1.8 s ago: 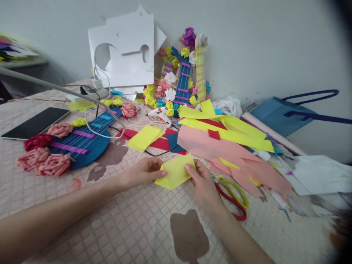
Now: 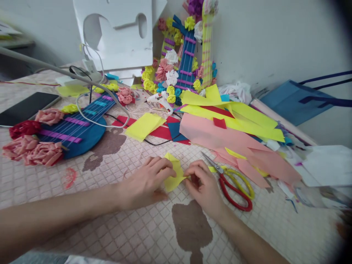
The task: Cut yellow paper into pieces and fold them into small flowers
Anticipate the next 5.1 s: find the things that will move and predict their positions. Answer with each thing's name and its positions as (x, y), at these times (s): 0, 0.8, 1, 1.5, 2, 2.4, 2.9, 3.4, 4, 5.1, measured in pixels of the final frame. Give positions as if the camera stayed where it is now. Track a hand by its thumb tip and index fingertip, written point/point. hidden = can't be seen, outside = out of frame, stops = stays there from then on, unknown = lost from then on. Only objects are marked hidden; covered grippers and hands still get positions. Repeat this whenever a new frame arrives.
small yellow paper sheet: (174, 173) (172, 171) (175, 171) (178, 169) stops
left hand: (166, 192)/(174, 179) (164, 182)/(163, 184) (166, 178)/(167, 183) (169, 178)/(168, 181) (169, 179)/(169, 183) (169, 178)/(170, 179) (170, 174)/(169, 178) (169, 176)/(170, 178) (170, 176)/(170, 178) (169, 189)/(172, 178)
right hand: (187, 178)/(184, 178) (181, 185)/(179, 189) (185, 184)/(182, 188) (185, 185)/(184, 187) (185, 183)/(183, 186) (184, 181)/(183, 183) (182, 179)/(181, 182) (181, 179)/(181, 181) (182, 179)/(180, 181) (180, 190)/(179, 180)

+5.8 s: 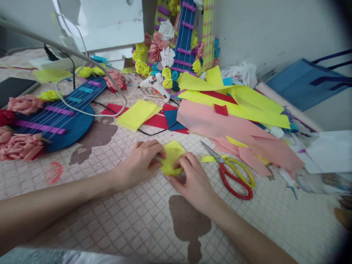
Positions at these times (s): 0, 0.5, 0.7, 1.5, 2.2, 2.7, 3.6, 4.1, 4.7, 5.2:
left hand: (157, 161)/(163, 161) (170, 176)/(172, 171) (170, 175)/(172, 169) (164, 161)/(167, 161) (168, 166)/(167, 169) (159, 164)/(159, 171) (153, 161)/(153, 165) (152, 163)/(152, 164) (153, 161)/(153, 164) (155, 161)/(153, 163)
right hand: (171, 175)/(176, 171) (181, 174)/(179, 166) (187, 168)/(182, 164) (186, 169)/(180, 170) (189, 167)/(183, 163) (188, 169)/(182, 167) (184, 170)/(182, 172) (184, 169)/(183, 171) (184, 167)/(183, 169) (183, 165)/(183, 168)

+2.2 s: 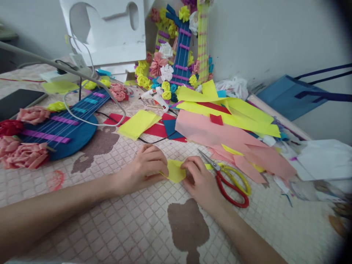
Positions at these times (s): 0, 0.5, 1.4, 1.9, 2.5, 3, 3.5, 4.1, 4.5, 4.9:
small yellow paper sheet: (175, 171) (171, 172) (168, 168) stops
left hand: (167, 174)/(166, 177) (159, 172)/(159, 179) (153, 169)/(153, 173) (152, 171)/(152, 172) (153, 169)/(153, 172) (155, 169)/(153, 171) (154, 169)/(152, 171) (157, 168)/(160, 170) (161, 170)/(158, 168) (153, 167)/(155, 157)
right hand: (187, 175)/(181, 171) (186, 177)/(180, 175) (183, 178)/(181, 180) (182, 177)/(181, 179) (182, 175)/(182, 177) (182, 173)/(181, 176) (181, 173)/(181, 176) (179, 172)/(177, 173) (178, 174)/(179, 173) (184, 174)/(181, 169)

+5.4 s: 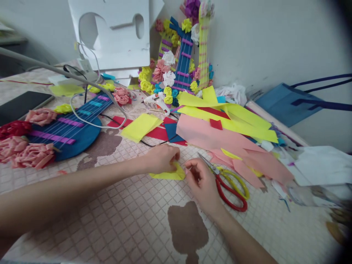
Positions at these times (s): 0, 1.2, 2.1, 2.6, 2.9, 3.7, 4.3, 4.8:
small yellow paper sheet: (169, 174) (163, 163) (167, 168) stops
left hand: (175, 167)/(176, 162) (152, 174)/(150, 165) (152, 169)/(153, 173) (152, 168)/(154, 172) (151, 168)/(153, 170) stops
right hand: (189, 171)/(186, 168) (176, 176)/(172, 175) (180, 177)/(176, 176) (180, 177)/(178, 179) (180, 177)/(178, 178) (180, 175)/(180, 177) stops

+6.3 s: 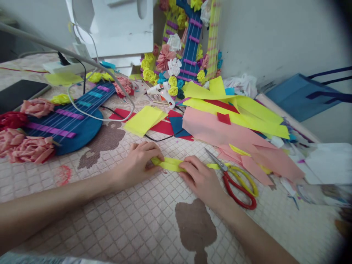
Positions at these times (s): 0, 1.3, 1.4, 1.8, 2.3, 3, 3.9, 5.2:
left hand: (160, 166)/(162, 161) (160, 162)/(159, 165) (160, 162)/(158, 165) (159, 162)/(158, 163) (163, 168)/(164, 165) (161, 160)/(162, 160) (160, 154)/(158, 155) (174, 163)/(171, 167)
right hand: (182, 172)/(179, 169) (184, 169)/(180, 167) (184, 168)/(180, 167) (184, 168)/(181, 167) (181, 172)/(180, 171) (185, 165)/(184, 170) (184, 161)/(184, 163) (182, 164)/(179, 163)

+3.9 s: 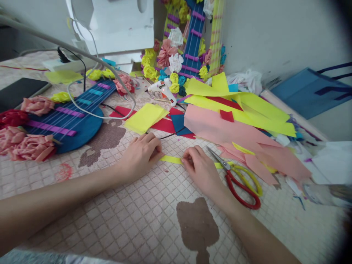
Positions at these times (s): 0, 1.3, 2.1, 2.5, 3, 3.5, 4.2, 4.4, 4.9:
small yellow paper sheet: (172, 159) (181, 162) (177, 157) (180, 156) (205, 151) (245, 169) (236, 166) (240, 170) (236, 168)
red and yellow scissors: (234, 177) (234, 177) (234, 177) (234, 177) (234, 177) (234, 179) (261, 180) (237, 178) (239, 181)
left hand: (161, 152)/(159, 153) (175, 161)/(172, 166) (168, 153)/(171, 157) (166, 151)/(167, 154) (179, 147)/(176, 151) (217, 160)/(217, 164) (210, 159)/(210, 162) (212, 160)/(211, 164) (195, 155)/(198, 152)
right hand: (186, 159)/(185, 162) (183, 162)/(181, 162) (190, 156)/(190, 162) (194, 157)/(193, 161) (247, 155)/(241, 158) (238, 183)/(241, 176) (260, 187)/(273, 186) (237, 183)/(245, 179) (236, 181)/(238, 176)

